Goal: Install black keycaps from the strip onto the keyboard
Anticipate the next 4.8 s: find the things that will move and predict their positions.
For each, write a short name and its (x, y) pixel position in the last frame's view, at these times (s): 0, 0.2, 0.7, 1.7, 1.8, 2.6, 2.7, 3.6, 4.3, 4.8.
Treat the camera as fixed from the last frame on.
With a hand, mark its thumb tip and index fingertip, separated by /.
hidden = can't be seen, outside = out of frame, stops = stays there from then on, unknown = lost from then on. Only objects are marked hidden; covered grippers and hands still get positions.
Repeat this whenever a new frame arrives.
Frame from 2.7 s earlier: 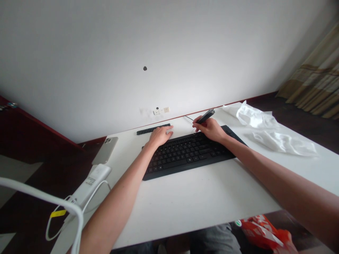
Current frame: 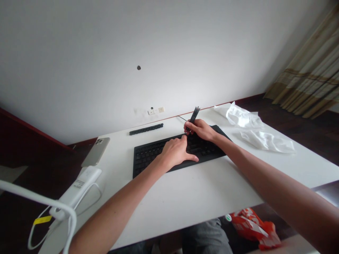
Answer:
left hand: (199, 160)/(186, 140) (199, 160)/(187, 137) (199, 159)/(186, 140) (198, 158)/(189, 143) (199, 158)/(188, 142) (199, 157)/(187, 142) (199, 158)/(187, 141) (199, 158)/(187, 143) (199, 158)/(187, 141) (191, 148)/(187, 138)
right hand: (185, 123)/(186, 132) (184, 124)/(186, 133) (184, 124)/(187, 133) (182, 127)/(185, 134) (183, 129)/(185, 135) (185, 128)/(186, 135) (185, 128)/(186, 135) (183, 133)/(185, 137) (187, 128)/(188, 134) (187, 122)/(187, 130)

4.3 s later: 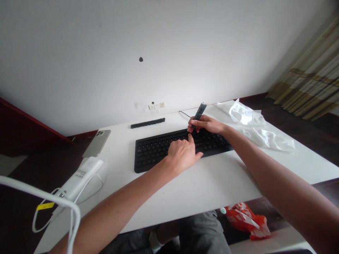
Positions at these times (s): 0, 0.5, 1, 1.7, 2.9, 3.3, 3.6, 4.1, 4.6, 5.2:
black keycap puller with brush end: (198, 115) (199, 112) (204, 108) (203, 109) (203, 110) (204, 112) (205, 111) (204, 110) (205, 111) (214, 110)
small black keycap: hidden hidden (184, 133) (172, 125) (166, 125) stops
left hand: (200, 153)/(189, 136) (193, 143)/(189, 133) (188, 136)/(187, 133) (171, 127)/(171, 126) (139, 117)/(141, 126) (141, 126)/(141, 135) (144, 127)/(144, 135) stops
right hand: (190, 123)/(190, 129) (190, 117)/(190, 125) (194, 110)/(194, 119) (194, 110)/(194, 120) (195, 110)/(193, 120) (193, 112)/(193, 118) (194, 110)/(194, 118) (194, 110)/(194, 118) (194, 110)/(194, 119) (201, 109)/(200, 110)

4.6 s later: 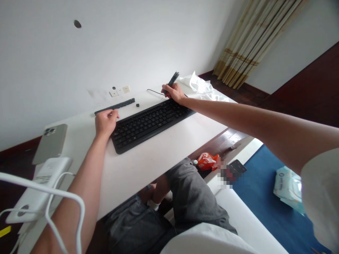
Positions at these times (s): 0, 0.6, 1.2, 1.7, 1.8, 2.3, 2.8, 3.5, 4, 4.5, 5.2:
black keycap puller with brush end: (171, 83) (179, 81) (136, 68) (136, 94) (136, 94) (138, 95) (137, 94) (137, 94) (163, 73) (171, 81) (173, 81)
left hand: (116, 111)/(118, 118) (116, 110)/(119, 119) (115, 109)/(118, 119) (116, 110)/(119, 119) (116, 110)/(120, 119) (117, 110)/(120, 119) (117, 110)/(120, 119) (116, 110)/(120, 119) (117, 110)/(121, 119) (119, 111)/(122, 120) (153, 120)/(153, 115)
right hand: (162, 84)/(163, 93) (167, 81)/(167, 84) (132, 76)/(133, 78) (137, 104)/(138, 100) (137, 106)/(138, 102) (140, 102)/(139, 100) (138, 101)/(137, 98) (136, 100)/(137, 97) (152, 74)/(155, 81) (163, 75)/(168, 83) (165, 74)/(166, 86)

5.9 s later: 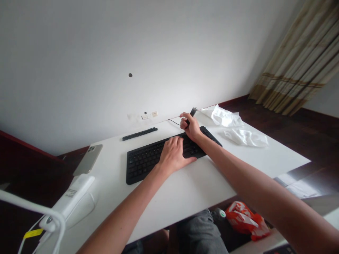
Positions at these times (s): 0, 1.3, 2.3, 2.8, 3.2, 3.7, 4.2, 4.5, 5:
black keycap puller with brush end: (190, 119) (187, 122) (186, 123) (188, 124) (186, 124) (186, 122) (190, 130) (197, 137) (182, 124)
right hand: (184, 112)/(183, 117) (177, 114)/(183, 125) (181, 136)/(184, 133) (180, 137)/(184, 136) (181, 135)/(184, 136) (181, 134)/(184, 135) (182, 140)/(184, 139) (183, 138)/(185, 140) (175, 132)/(183, 138)

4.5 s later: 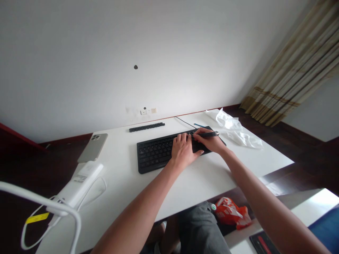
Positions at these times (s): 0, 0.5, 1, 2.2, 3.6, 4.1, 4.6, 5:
black keycap puller with brush end: (207, 135) (194, 122) (193, 121) (201, 126) (192, 122) (194, 121) (196, 121) (201, 118)
right hand: (194, 135)/(195, 137) (186, 129)/(194, 135) (185, 129)/(192, 133) (192, 127)/(193, 134) (186, 126)/(192, 133) (188, 124)/(192, 133) (189, 123)/(192, 132) (194, 119)/(196, 129)

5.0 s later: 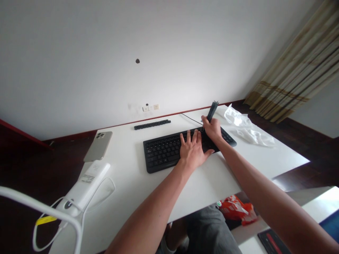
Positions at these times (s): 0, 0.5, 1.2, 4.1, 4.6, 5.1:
black keycap puller with brush end: (210, 114) (210, 114) (208, 116) (222, 115) stops
left hand: (214, 149)/(201, 132) (200, 131)/(194, 128) (197, 128)/(196, 135) (198, 134)/(197, 134) unknown
right hand: (203, 116)/(205, 126) (201, 115)/(199, 123) (205, 112)/(199, 124) (212, 113)/(213, 121) stops

